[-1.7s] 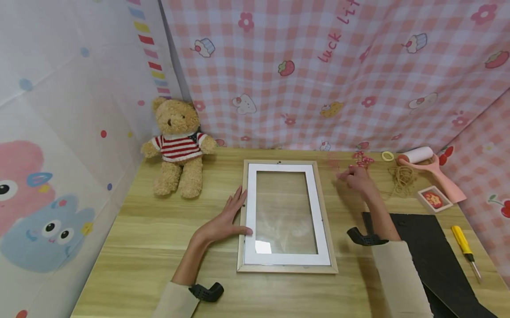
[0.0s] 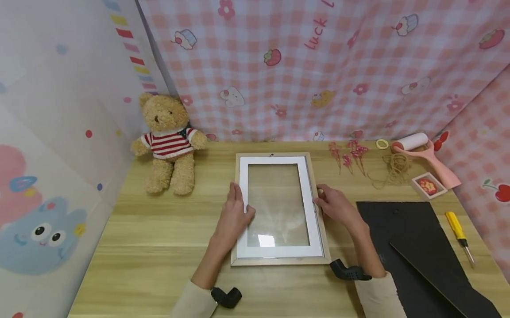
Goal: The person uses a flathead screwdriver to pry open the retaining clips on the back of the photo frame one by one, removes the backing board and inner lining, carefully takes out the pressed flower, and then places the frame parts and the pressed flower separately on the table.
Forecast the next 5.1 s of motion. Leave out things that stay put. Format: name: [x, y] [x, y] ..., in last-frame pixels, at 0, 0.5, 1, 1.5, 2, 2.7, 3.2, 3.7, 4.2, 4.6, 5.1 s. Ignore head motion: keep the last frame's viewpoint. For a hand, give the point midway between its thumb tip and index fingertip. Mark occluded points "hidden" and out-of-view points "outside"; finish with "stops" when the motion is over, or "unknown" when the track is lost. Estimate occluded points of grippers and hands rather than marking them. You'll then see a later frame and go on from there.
white paper mat border: [277, 206] [278, 206] [277, 204] [279, 202] [237, 227] [184, 257] [175, 264] [244, 239] [325, 233] [372, 236] [377, 241]
left hand: [241, 193] [241, 193] [242, 193] [240, 186] [202, 204] [152, 234] [143, 240] [207, 219] [286, 212] [333, 215] [343, 227]
right hand: [310, 192] [312, 194] [307, 194] [311, 186] [278, 214] [225, 244] [216, 250] [284, 228] [362, 229] [408, 239] [412, 241]

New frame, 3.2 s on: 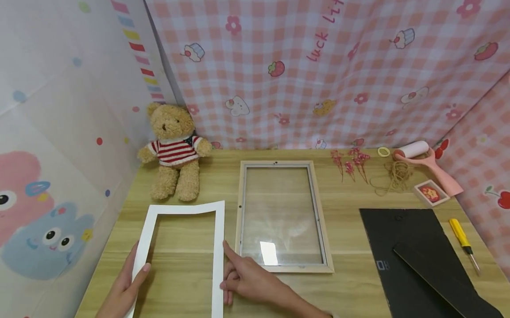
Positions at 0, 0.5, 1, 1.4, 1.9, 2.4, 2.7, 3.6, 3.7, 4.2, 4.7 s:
white paper mat border: [180, 269] [248, 244] [329, 238] [375, 242] [381, 247] stops
left hand: [148, 245] [212, 223] [290, 217] [336, 220] [347, 233] [328, 222] [249, 193] [241, 202] [240, 202] [241, 196] [237, 198]
right hand: [221, 255] [288, 234] [366, 234] [412, 246] [416, 247] [411, 232] [347, 208] [313, 200] stops

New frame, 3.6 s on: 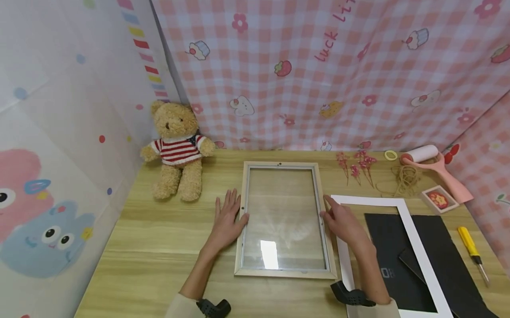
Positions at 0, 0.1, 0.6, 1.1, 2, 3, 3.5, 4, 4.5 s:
clear plastic pane: [284, 217] [283, 218] [283, 216] [281, 218] [281, 220] [281, 219] [281, 218] [281, 212] [271, 222]
left hand: [243, 203] [242, 203] [244, 198] [239, 200] [245, 201] [245, 201] [244, 201] [241, 195] [228, 189]

